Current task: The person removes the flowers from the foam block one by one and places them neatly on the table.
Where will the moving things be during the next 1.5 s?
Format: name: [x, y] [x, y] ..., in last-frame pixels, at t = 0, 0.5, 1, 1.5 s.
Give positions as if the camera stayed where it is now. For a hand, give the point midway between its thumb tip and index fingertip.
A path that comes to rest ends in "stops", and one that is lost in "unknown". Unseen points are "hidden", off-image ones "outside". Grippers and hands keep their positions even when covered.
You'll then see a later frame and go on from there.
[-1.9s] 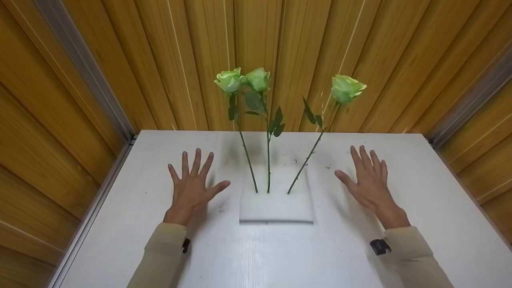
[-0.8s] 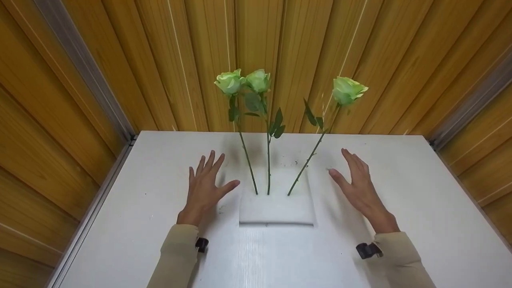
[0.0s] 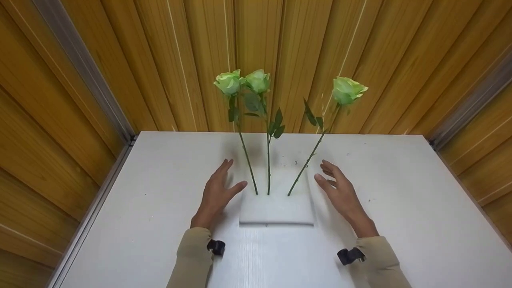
left hand: [244, 173] [248, 176] [249, 181] [252, 184]
right hand: [323, 170] [308, 179] [300, 186] [299, 189]

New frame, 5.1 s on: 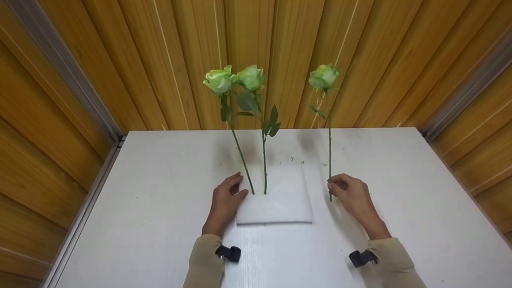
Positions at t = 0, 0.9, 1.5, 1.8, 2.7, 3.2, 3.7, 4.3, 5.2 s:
pale green rose with small leaf sprig: [330, 132] [328, 143] [326, 148] [325, 151] [320, 161] [318, 163] [313, 163] stops
right hand: [334, 186] [339, 195] [338, 201] [338, 202] [337, 206] [336, 208] [335, 207] [325, 188] [290, 187]

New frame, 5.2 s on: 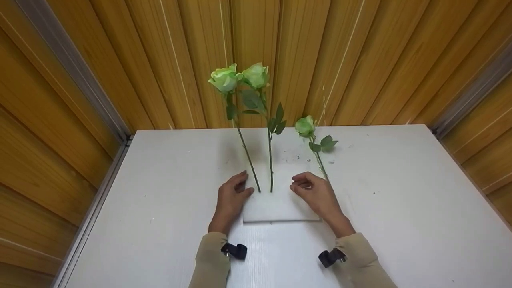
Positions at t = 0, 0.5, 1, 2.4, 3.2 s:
right hand: [296, 186] [288, 184] [281, 183] [275, 185] [275, 185]

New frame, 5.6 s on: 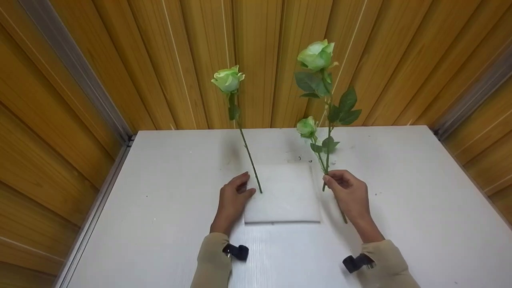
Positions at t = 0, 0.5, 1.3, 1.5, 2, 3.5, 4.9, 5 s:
pale green rose with two large leaf sprigs: [330, 117] [344, 123] [355, 135] [355, 139] [357, 151] [350, 163] stops
right hand: [329, 179] [343, 182] [359, 187] [361, 190] [365, 198] [363, 207] [349, 192] [343, 190]

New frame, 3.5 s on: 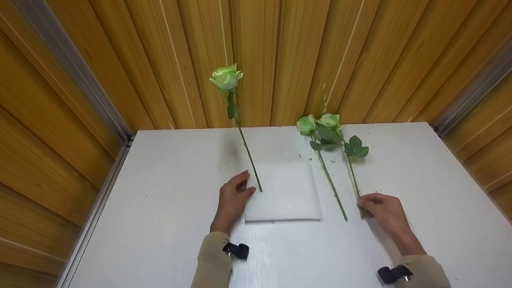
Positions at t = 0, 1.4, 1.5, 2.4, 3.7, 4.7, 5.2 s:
right hand: [363, 204] [349, 190] [343, 188] [294, 185] [265, 185] stops

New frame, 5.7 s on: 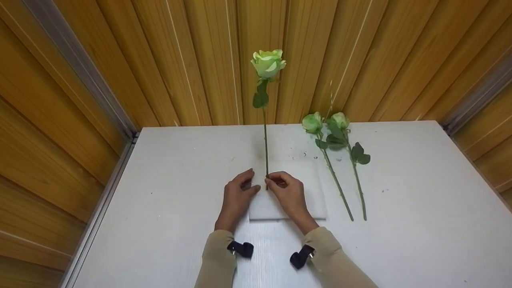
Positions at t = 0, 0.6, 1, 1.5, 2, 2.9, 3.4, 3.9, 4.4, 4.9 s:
pale green rose with drooping leaves: [265, 121] [280, 114] [293, 114] [319, 119] [342, 122] [372, 136] [378, 145] [379, 152] [376, 157] [376, 162]
right hand: [270, 181] [288, 178] [300, 179] [325, 182] [346, 183] [377, 192] [386, 198] [389, 202] stops

